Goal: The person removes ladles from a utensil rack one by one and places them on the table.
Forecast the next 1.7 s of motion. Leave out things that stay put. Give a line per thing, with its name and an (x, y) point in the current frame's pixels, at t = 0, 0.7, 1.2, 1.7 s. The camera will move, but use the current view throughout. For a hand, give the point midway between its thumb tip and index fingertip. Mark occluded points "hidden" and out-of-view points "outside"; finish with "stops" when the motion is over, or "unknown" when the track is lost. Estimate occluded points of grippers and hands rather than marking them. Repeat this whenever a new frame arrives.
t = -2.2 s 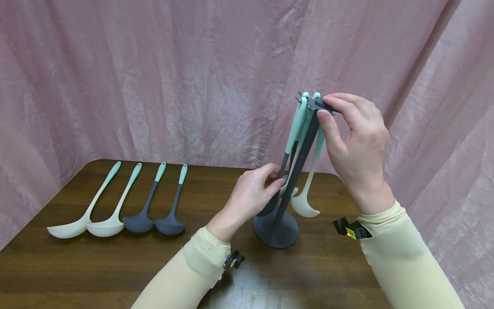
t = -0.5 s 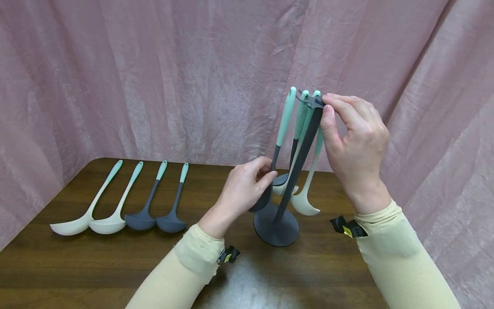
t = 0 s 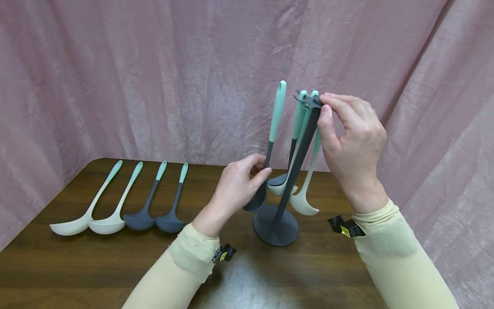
gray ladle with mint handle: (269, 154) (262, 152) (256, 152) hidden
left hand: (267, 168) (261, 166) (256, 165) unknown

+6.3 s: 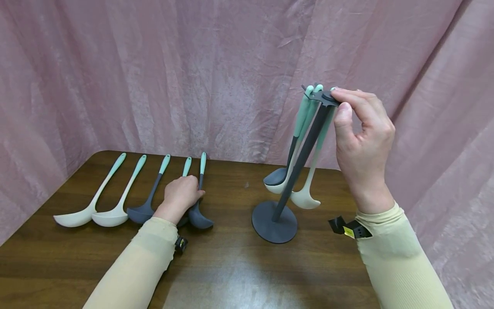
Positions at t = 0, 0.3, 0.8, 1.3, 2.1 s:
gray ladle with mint handle: (200, 189) (199, 190) (200, 191) (199, 191) (197, 202)

